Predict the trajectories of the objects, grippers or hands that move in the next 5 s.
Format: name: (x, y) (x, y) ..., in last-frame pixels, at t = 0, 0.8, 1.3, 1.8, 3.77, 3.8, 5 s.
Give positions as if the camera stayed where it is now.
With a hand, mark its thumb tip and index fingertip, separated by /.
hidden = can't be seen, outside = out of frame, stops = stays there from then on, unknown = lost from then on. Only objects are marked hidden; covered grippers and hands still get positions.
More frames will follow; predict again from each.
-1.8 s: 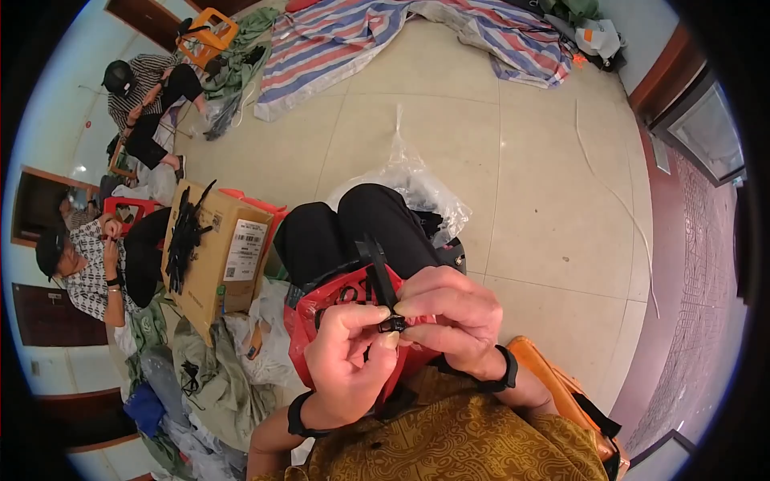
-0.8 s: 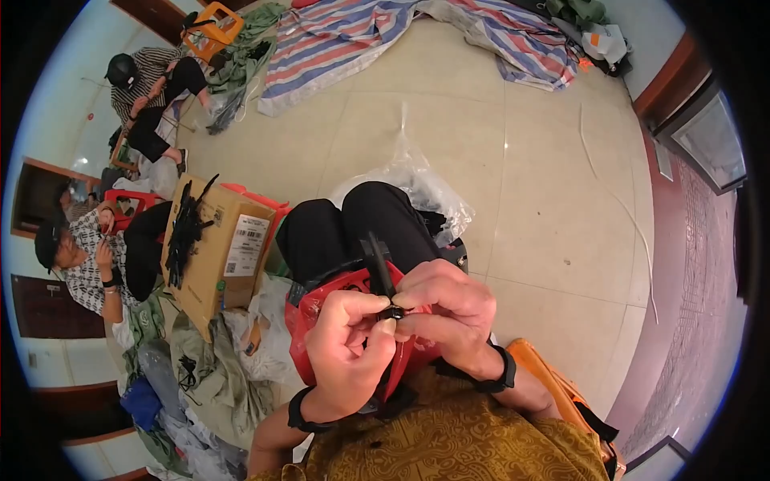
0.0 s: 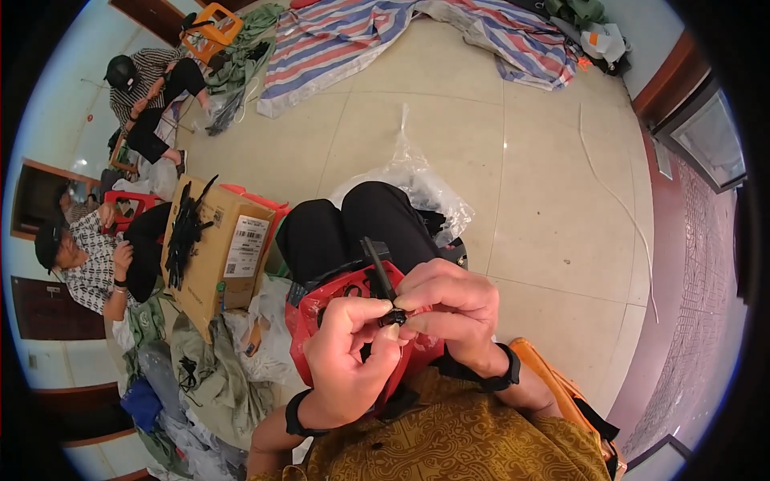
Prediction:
black strap with buckle: (392, 303) (373, 292) (395, 298) (393, 289) (414, 294) (414, 294) (420, 301)
left hand: (392, 331)/(383, 308) (380, 313)/(367, 295) (373, 303)/(381, 286) (385, 305)/(382, 288) (392, 294)/(407, 277) (394, 294)/(409, 277) (412, 313)/(418, 287)
right hand: (411, 326)/(404, 310) (397, 305)/(388, 288) (404, 301)/(393, 275) (401, 311)/(388, 288) (419, 315)/(427, 298) (420, 314)/(427, 297) (438, 316)/(451, 291)

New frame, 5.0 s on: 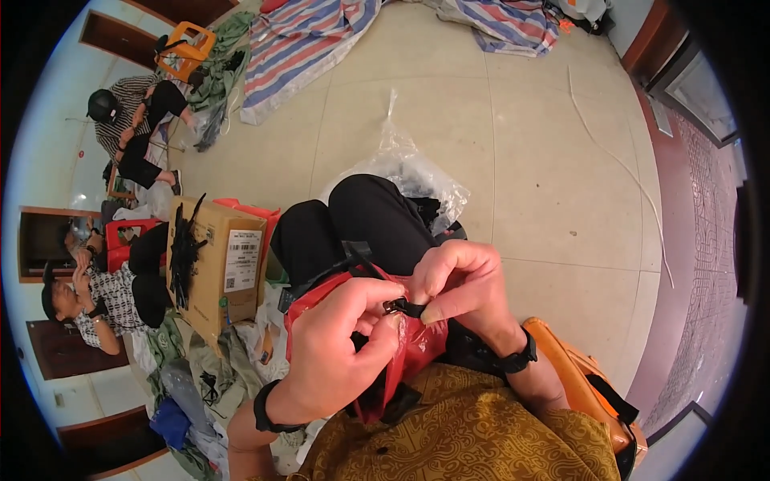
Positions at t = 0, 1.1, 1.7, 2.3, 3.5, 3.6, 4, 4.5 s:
black strap with buckle: (398, 307) (394, 295) (398, 298) (398, 300) (397, 321) (396, 321) (394, 322) (396, 340)
left hand: (391, 319)/(393, 292) (384, 314)/(396, 293) (382, 313)/(398, 292) (386, 314)/(396, 295) (385, 325)/(386, 306) (386, 327)/(387, 308) (392, 328)/(386, 307) (395, 352)/(393, 319)
right hand: (421, 319)/(430, 293) (415, 320)/(427, 304) (417, 322)/(426, 306) (415, 320)/(423, 307) (404, 338)/(405, 321) (402, 340)/(404, 321) (405, 337)/(403, 322) (403, 347)/(403, 331)

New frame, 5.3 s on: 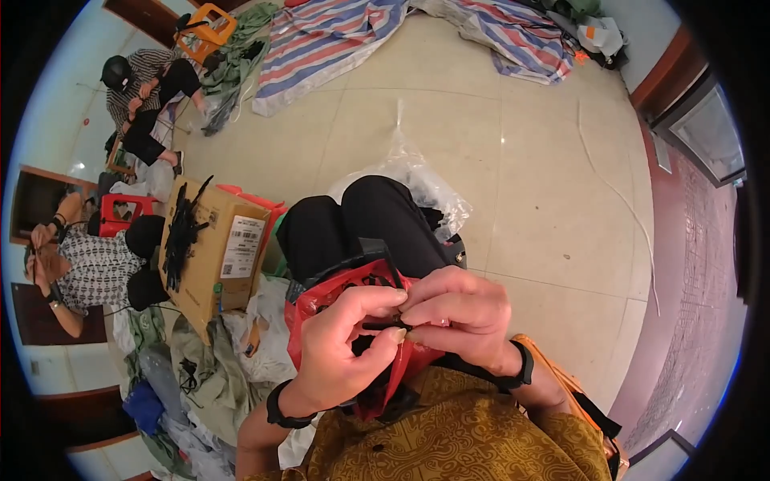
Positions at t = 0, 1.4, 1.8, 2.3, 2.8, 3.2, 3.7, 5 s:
black strap with buckle: (399, 319) (428, 317) (400, 291) (377, 285) (376, 321) (376, 341) (353, 344) (364, 355)
left hand: (395, 334)/(394, 295) (411, 310)/(425, 286) (400, 302)/(395, 280) (367, 291)/(363, 286) (363, 321)/(367, 317) (370, 341)/(372, 337) (350, 343)/(355, 336) (349, 349)/(361, 347)
right hand: (410, 331)/(408, 313) (431, 317)/(434, 267) (409, 293)/(396, 240) (395, 287)/(370, 273) (395, 301)/(383, 302) (390, 336)/(393, 329) (375, 345)/(357, 326) (386, 347)/(382, 347)

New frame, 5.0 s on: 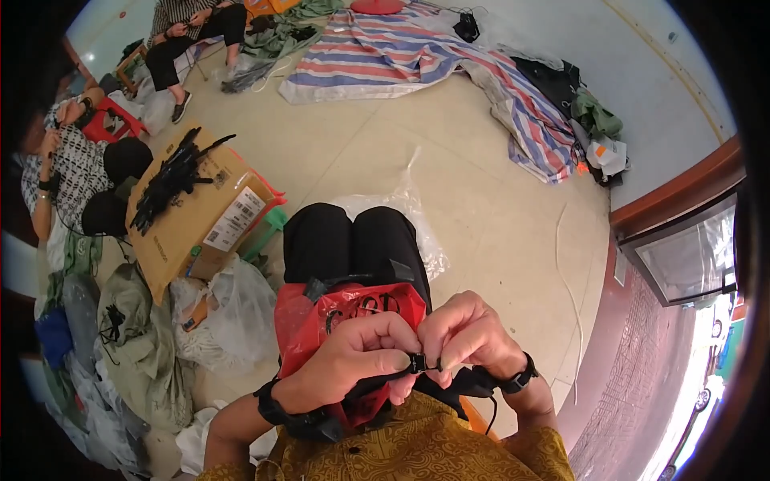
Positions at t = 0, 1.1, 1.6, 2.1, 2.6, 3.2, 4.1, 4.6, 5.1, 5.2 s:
black strap with buckle: (415, 363) (415, 375) (412, 378) (411, 364) (405, 364) (418, 359) (411, 359) (421, 358) (415, 348) (415, 345)
left hand: (406, 355)/(412, 356) (411, 364)/(417, 364) (402, 372)/(407, 365) (404, 354)/(406, 355) (406, 354)/(409, 354) (420, 351)/(422, 352) (408, 356)/(408, 353) (418, 356)/(420, 347) (403, 345)/(400, 339) (406, 349)/(404, 335)
right hand: (438, 358)/(431, 358) (434, 379)/(417, 359) (431, 369)/(412, 361) (425, 377)/(406, 351) (415, 379)/(410, 357) (432, 368)/(426, 344) (425, 381)/(416, 346) (438, 371)/(420, 338) (421, 357)/(424, 337) (419, 351)/(425, 336)

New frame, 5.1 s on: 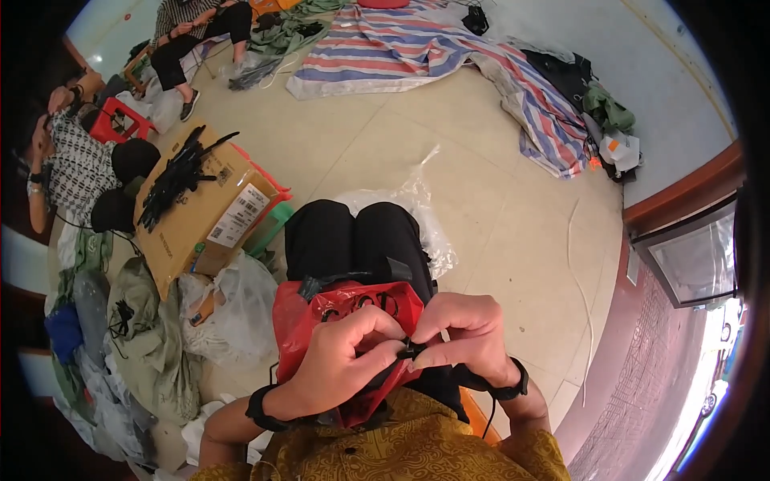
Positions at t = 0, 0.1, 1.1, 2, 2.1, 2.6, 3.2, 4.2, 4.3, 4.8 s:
black strap with buckle: (408, 350) (408, 347) (402, 349) (385, 350) (389, 353) (370, 329) (372, 335) (404, 241) (410, 241) hidden
left hand: (396, 346)/(393, 340) (399, 350)/(397, 335) (396, 351)/(395, 347) (384, 360)/(374, 356) (383, 365)/(373, 362) (352, 334)/(349, 347) (365, 350)/(353, 348) (351, 377)/(354, 366) (352, 378)/(357, 370) (355, 384)/(357, 373)
right hand: (414, 359)/(417, 339) (412, 353)/(418, 337) (408, 363)/(409, 339) (388, 365)/(389, 349) (391, 367)/(393, 349) (390, 333)/(376, 313) (390, 340)/(385, 325) (412, 255)/(415, 240) (428, 256)/(429, 239) (421, 277)/(415, 259)

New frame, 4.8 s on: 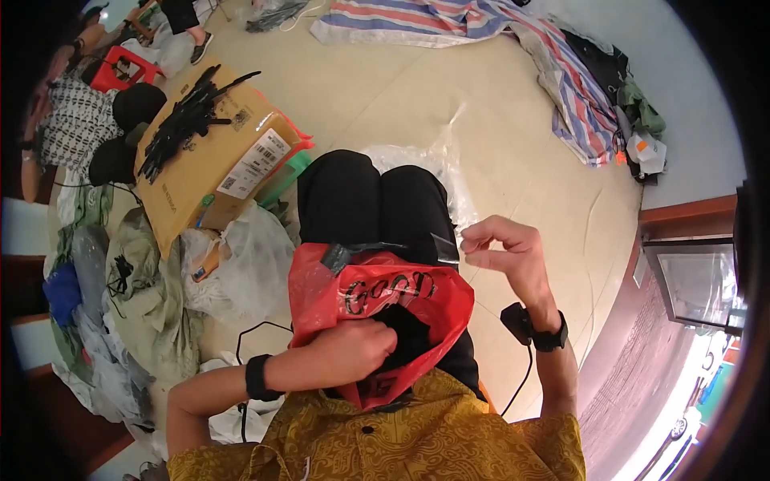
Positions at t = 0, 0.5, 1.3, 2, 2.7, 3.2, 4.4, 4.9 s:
black strap: hidden hidden (407, 291) (414, 297) (392, 293) (400, 289) (406, 288) (453, 308)
small metal buckle: (195, 146) (195, 146) (195, 146) (195, 146) (195, 146) (196, 145) (280, 181) (429, 296)
left hand: (379, 361)/(383, 350) (374, 375)/(385, 362) (401, 326)/(392, 318) (419, 321)/(401, 314) (380, 296)/(369, 289) (199, 154)/(197, 156) (273, 184)/(276, 180) (404, 297)/(415, 285)
right hand: (471, 258)/(467, 237) (441, 320)/(436, 300) (413, 324)/(408, 288) (411, 325)/(413, 290) (395, 320)/(402, 302) (401, 300)/(415, 296) (404, 309)/(405, 294) (455, 332)/(446, 298)

